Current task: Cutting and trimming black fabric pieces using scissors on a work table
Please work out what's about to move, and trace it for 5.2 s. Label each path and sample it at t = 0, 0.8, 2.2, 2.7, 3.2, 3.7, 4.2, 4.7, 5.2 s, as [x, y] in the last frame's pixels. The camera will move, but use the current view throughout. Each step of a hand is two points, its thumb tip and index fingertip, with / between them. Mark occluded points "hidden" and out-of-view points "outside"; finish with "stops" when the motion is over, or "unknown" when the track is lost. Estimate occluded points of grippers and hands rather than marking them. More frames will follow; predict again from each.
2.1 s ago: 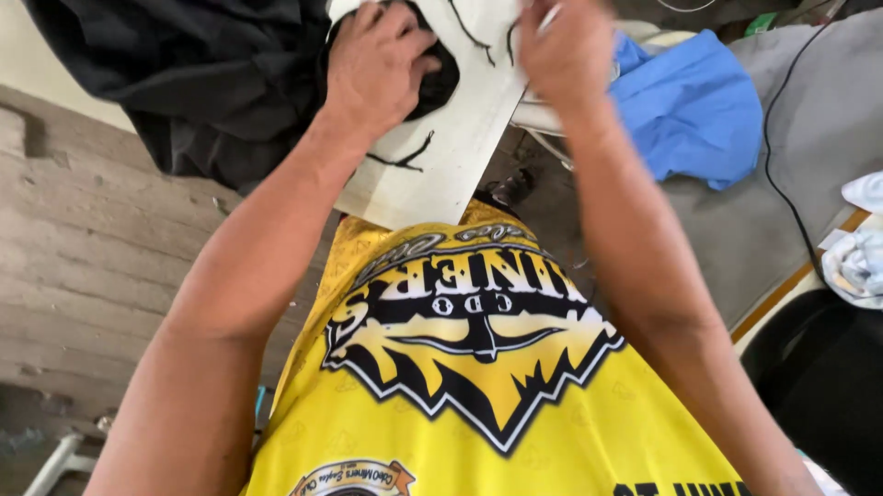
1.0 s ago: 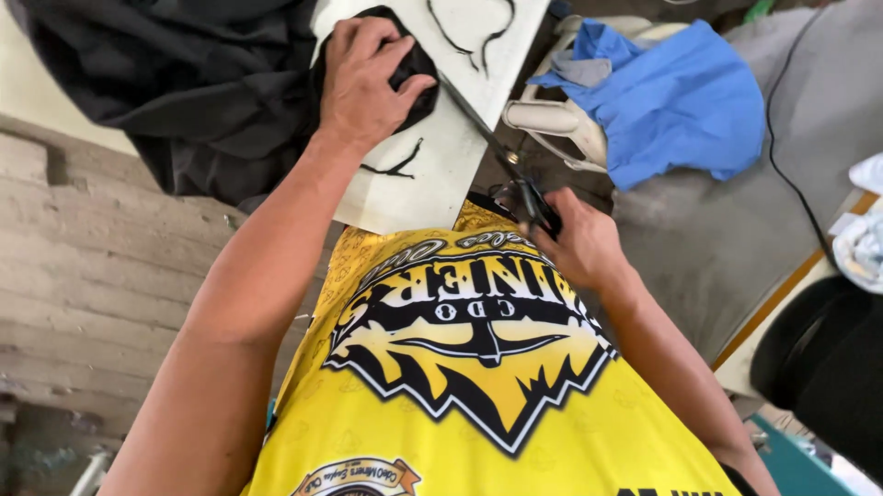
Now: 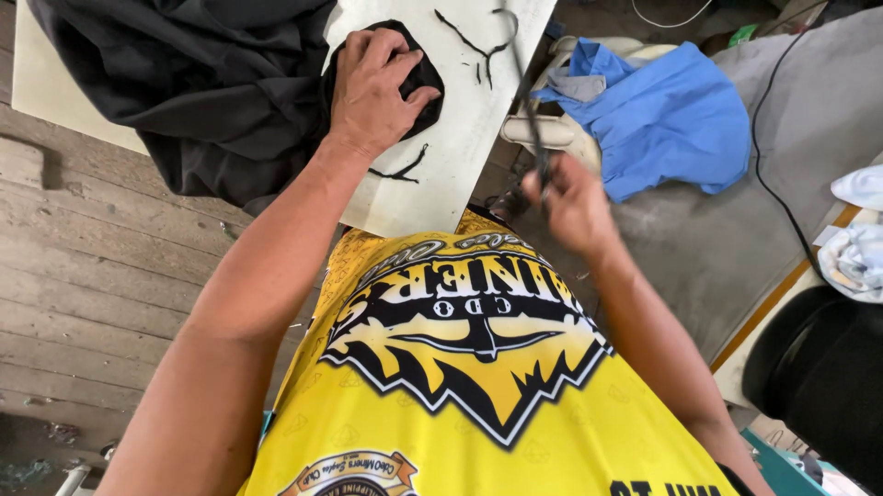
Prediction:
black-handled tailor scissors: [531, 124] [581, 35] outside stops
large black garment: [228, 90] [244, 82] [233, 103] [213, 81] [206, 101] [217, 103] [225, 114] [228, 118] [230, 120]
left hand: [433, 91]/[416, 55] [415, 223]/[432, 198] [394, 117]/[397, 114] [341, 111]/[343, 103] [410, 153]/[407, 123] [398, 150]/[402, 141] [395, 173]/[395, 148] [397, 160]/[381, 114] [404, 159]/[393, 157]
right hand: [528, 179]/[535, 182] [567, 93]/[576, 106] [438, 118]/[429, 112] [503, 92]/[494, 93] [439, 176]/[433, 159] [433, 98]/[444, 127] [405, 149]/[417, 158] [420, 127]/[434, 141] [412, 132]/[418, 146]

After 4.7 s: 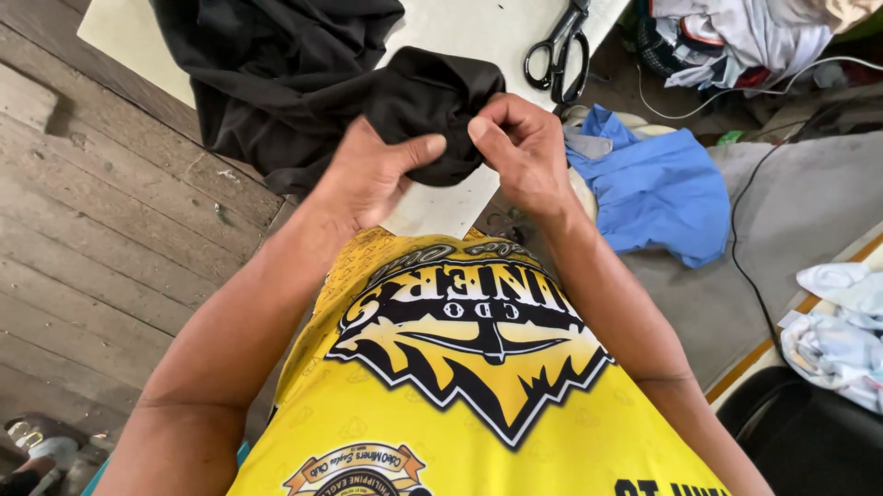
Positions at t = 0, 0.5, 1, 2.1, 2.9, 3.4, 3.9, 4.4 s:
black-handled tailor scissors: [566, 33] [566, 33] hidden [570, 140] [553, 110] [578, 125] [542, 109] [564, 108]
large black garment: [297, 80] [296, 83] [298, 23] [305, 23] [293, 32] [293, 35] [294, 46] [292, 59]
left hand: [443, 147]/[434, 108] [447, 151]/[436, 148] [442, 102]/[433, 86] [500, 66]/[484, 65] [502, 57]/[490, 66] [506, 125]/[497, 103] [483, 114]/[483, 104] [461, 110]/[465, 105]
right hand: [471, 123]/[479, 139] [461, 128]/[462, 142] unknown

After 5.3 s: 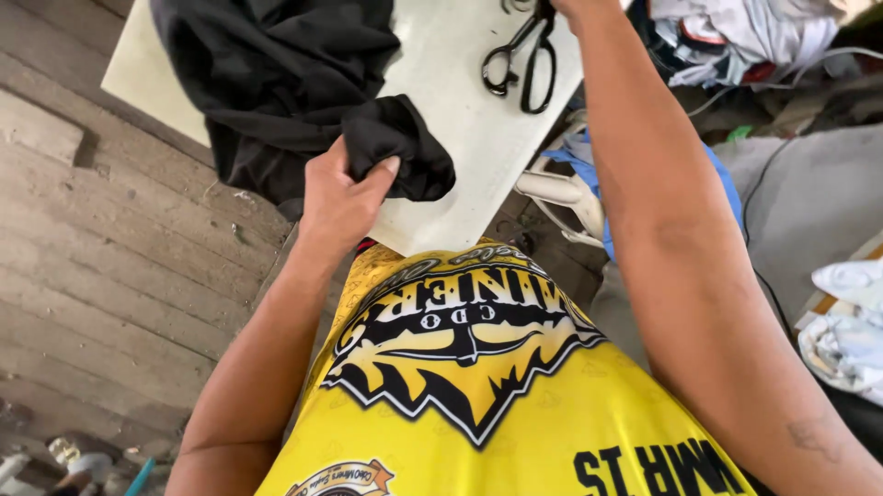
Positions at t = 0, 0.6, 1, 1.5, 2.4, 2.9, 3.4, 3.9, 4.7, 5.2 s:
black-handled tailor scissors: [547, 104] [540, 79] stops
large black garment: [283, 90] [313, 77] [306, 104] [319, 108] [311, 102] [302, 103] [311, 101] [301, 92] [294, 96] [296, 99]
left hand: [389, 163]/[382, 156] [467, 193]/[501, 175] [483, 170]/[472, 172] [503, 184]/[491, 193] [492, 189]/[476, 199] [485, 183]/[471, 196] [485, 159]/[522, 157] [460, 169]/[481, 181] [487, 229]/[471, 218] [483, 272]/[489, 216]

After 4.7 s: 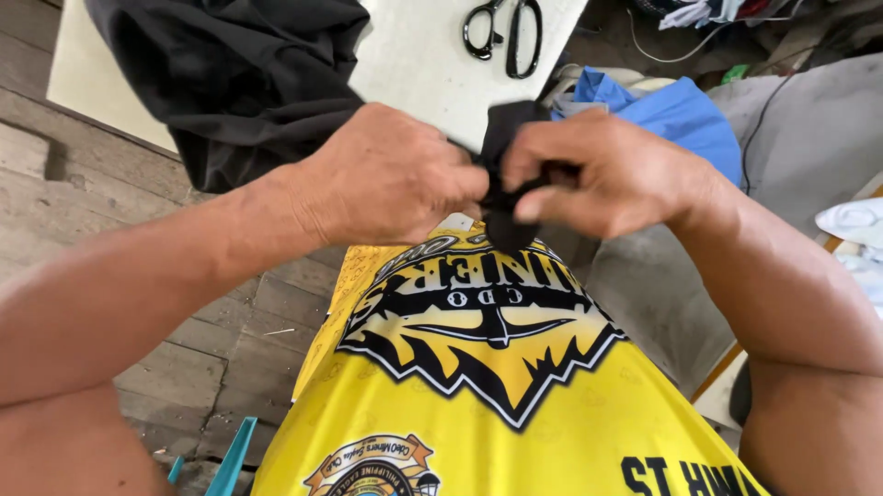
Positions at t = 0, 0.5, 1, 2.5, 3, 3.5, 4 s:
large black garment: [241, 76] [245, 78] [249, 81] [258, 74] [262, 74] [305, 110] hidden
small black fabric offcut: hidden hidden hidden hidden hidden [562, 227] [661, 279]
left hand: [476, 203]/[457, 192] [475, 250]/[476, 188] [448, 182]/[448, 198] [451, 145]/[451, 143] [465, 148]/[469, 140] [231, 8]/[229, 29] unknown
right hand: [515, 215]/[532, 197] [536, 234]/[527, 224] [507, 239]/[550, 232] [515, 166]/[481, 137] [476, 176]/[470, 106] [603, 212]/[592, 231] [641, 251]/[652, 257]

